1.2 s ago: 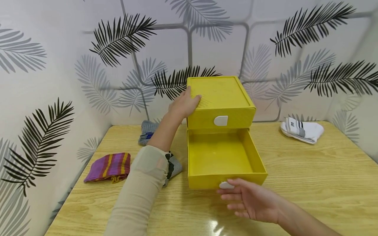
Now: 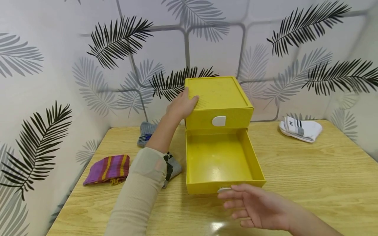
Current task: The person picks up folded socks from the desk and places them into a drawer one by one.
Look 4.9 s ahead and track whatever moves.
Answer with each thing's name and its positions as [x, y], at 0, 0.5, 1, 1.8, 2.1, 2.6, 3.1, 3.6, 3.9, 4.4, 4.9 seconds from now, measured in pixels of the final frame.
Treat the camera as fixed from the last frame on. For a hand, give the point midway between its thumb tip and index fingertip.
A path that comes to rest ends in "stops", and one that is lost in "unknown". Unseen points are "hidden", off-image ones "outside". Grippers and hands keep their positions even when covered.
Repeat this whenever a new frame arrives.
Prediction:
white socks with black stripes and logo: [301, 129] [301, 129] [300, 127] [295, 137] [293, 140] [290, 145] [288, 151] [288, 153] [287, 154] [283, 147] [279, 143]
right hand: [225, 184] [268, 123] [286, 132] [273, 145] [272, 144] [280, 144] [280, 145] [281, 144] [281, 146] [281, 139] [279, 134]

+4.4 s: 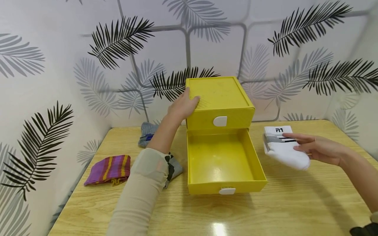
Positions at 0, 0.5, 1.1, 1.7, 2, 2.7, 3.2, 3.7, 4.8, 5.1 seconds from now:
white socks with black stripes and logo: [284, 147] [280, 143] [264, 148] [238, 155] [234, 155] [234, 159] stops
right hand: [282, 139] [279, 134] [266, 138] [238, 144] [233, 147] [234, 152] [242, 106] [230, 89] unknown

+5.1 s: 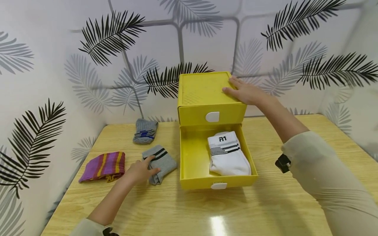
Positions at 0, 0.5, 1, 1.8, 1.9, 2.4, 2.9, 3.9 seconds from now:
gray socks with black stripes: [160, 164] [161, 163] [159, 162] [162, 163] [163, 162] [163, 161] [159, 153] [195, 153]
left hand: [161, 159] [162, 158] [158, 156] [159, 154] [159, 153] [158, 152] [155, 145] [187, 143]

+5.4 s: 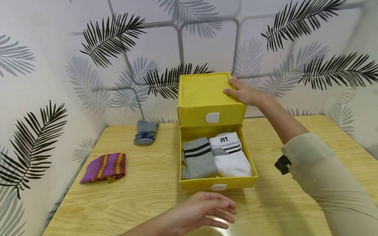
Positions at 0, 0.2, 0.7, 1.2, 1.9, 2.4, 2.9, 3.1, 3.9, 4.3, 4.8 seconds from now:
yellow drawer with white handle: [219, 182] [219, 182] [218, 180] [216, 165] [213, 146] [211, 135] stops
yellow drawer with white handle: hidden hidden hidden hidden hidden [218, 150] [218, 150] [218, 150] [210, 152] [210, 160] [211, 168]
left hand: [228, 195] [228, 191] [222, 179] [220, 166] [218, 148] [215, 137] [215, 137] [213, 147] [213, 154] [214, 161] [215, 168]

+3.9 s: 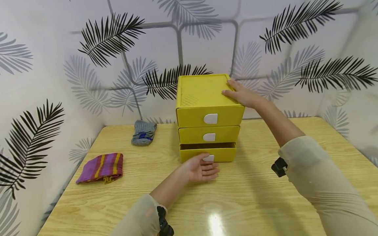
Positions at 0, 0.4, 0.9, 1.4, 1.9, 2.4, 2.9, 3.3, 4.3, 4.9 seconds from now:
yellow drawer with white handle: [209, 153] [209, 161] [210, 169] [211, 178] [215, 186] [214, 194] stops
gray socks with blue markings: [144, 133] [144, 133] [144, 133] [144, 133] [144, 133] [144, 133] [144, 133] [144, 133] [154, 141] [157, 149]
left hand: [211, 155] [212, 161] [213, 169] [215, 177] [219, 186] [218, 194] [200, 171] [159, 135] [164, 141] [164, 145]

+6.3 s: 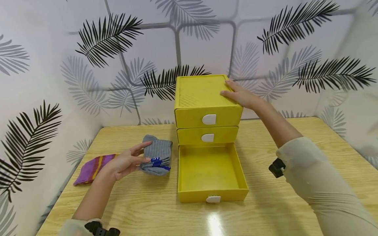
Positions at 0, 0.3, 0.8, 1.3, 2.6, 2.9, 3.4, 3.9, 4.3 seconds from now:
gray socks with blue markings: [156, 156] [159, 160] [184, 166] [207, 167] [223, 172] stops
purple socks with orange stripes: [95, 168] [95, 168] [95, 168] [95, 168] [95, 168] [95, 168] [95, 168] [100, 166] [111, 160]
left hand: [154, 148] [156, 151] [178, 155] [199, 156] [218, 166] [213, 164] [173, 150] [122, 162] [131, 159]

